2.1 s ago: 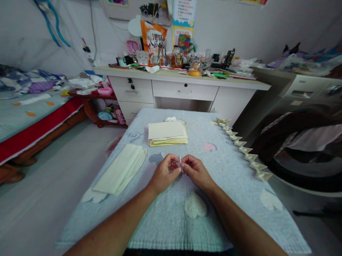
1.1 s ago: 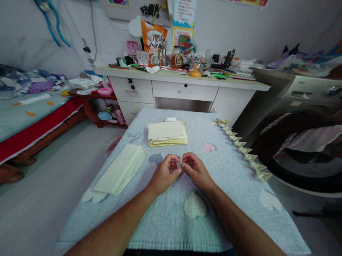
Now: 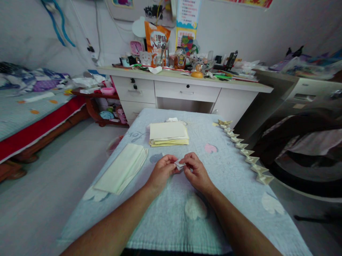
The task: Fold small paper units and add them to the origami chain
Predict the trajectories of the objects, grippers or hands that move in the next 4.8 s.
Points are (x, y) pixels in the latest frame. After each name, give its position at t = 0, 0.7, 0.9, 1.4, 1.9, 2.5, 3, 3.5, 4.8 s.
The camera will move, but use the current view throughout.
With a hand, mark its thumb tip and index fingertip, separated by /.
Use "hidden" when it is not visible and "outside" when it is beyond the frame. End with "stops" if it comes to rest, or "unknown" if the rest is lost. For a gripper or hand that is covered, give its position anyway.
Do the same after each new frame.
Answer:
left hand: (177, 165)/(177, 161) (181, 166)/(178, 161) (183, 168)/(181, 163) (184, 168)/(182, 169) (184, 168)/(180, 173) (183, 168)/(183, 169) (181, 165)/(181, 169) (182, 165)/(182, 167) (176, 167)/(178, 168)
right hand: (186, 169)/(179, 164) (182, 165)/(183, 167) (183, 164)/(184, 167) (183, 165)/(184, 168) (182, 165)/(184, 168) (184, 165)/(185, 169) (184, 164)/(185, 170) (183, 165)/(184, 171) (187, 171)/(183, 167)

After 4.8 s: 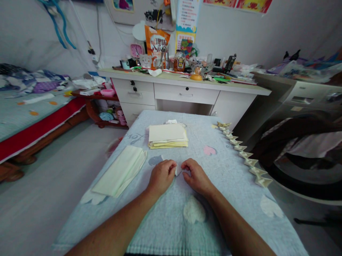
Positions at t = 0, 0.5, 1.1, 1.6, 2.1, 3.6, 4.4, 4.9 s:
left hand: (174, 169)/(177, 170) (171, 174)/(177, 171) (173, 174)/(176, 171) (173, 173)/(176, 173) (173, 172)/(175, 172) (170, 171)/(172, 172) (173, 169)/(172, 172) (165, 168)/(171, 168)
right hand: (186, 174)/(182, 169) (180, 174)/(176, 169) (177, 175)/(175, 171) (176, 175)/(174, 171) (176, 174)/(175, 173) (175, 169)/(175, 171) (176, 167)/(176, 170) (177, 166)/(176, 170)

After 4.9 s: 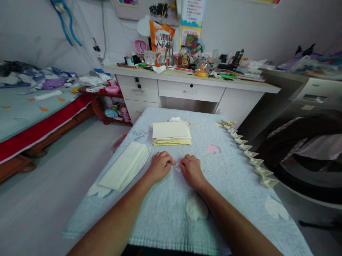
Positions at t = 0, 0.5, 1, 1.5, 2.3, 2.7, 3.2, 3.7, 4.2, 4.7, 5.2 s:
left hand: (168, 165)/(174, 165) (177, 165)/(176, 167) (177, 166)/(175, 167) (178, 165)/(175, 167) (178, 166)/(176, 164) (178, 168)/(177, 165) (181, 168)/(180, 164) (181, 166)/(179, 168) stops

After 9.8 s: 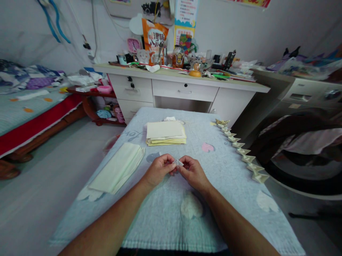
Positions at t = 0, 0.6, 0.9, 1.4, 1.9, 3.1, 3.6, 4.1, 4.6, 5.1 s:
small white folded paper unit: (178, 164) (177, 166) (177, 166) (177, 171) (177, 171) (178, 170) stops
left hand: (177, 165)/(174, 165) (172, 167)/(176, 166) (173, 168)/(177, 165) (174, 172)/(177, 171) (175, 171)/(177, 173) (176, 168)/(175, 172) (177, 170)/(177, 172) (175, 168)/(175, 170) (175, 166)/(174, 170) (175, 167)/(172, 168)
right hand: (176, 166)/(178, 168) (182, 168)/(179, 167) (183, 168)/(179, 167) (181, 173)/(177, 171) (180, 172)/(179, 172) (182, 167)/(181, 170) stops

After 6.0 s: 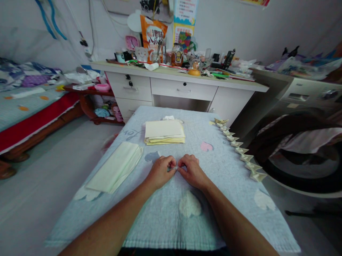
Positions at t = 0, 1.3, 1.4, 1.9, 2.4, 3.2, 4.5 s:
right hand: (180, 169)/(179, 168) (176, 166)/(178, 167) (176, 165)/(178, 167) (176, 164)/(179, 168) (177, 162)/(179, 166) (178, 163)/(179, 166) (177, 166)/(178, 168)

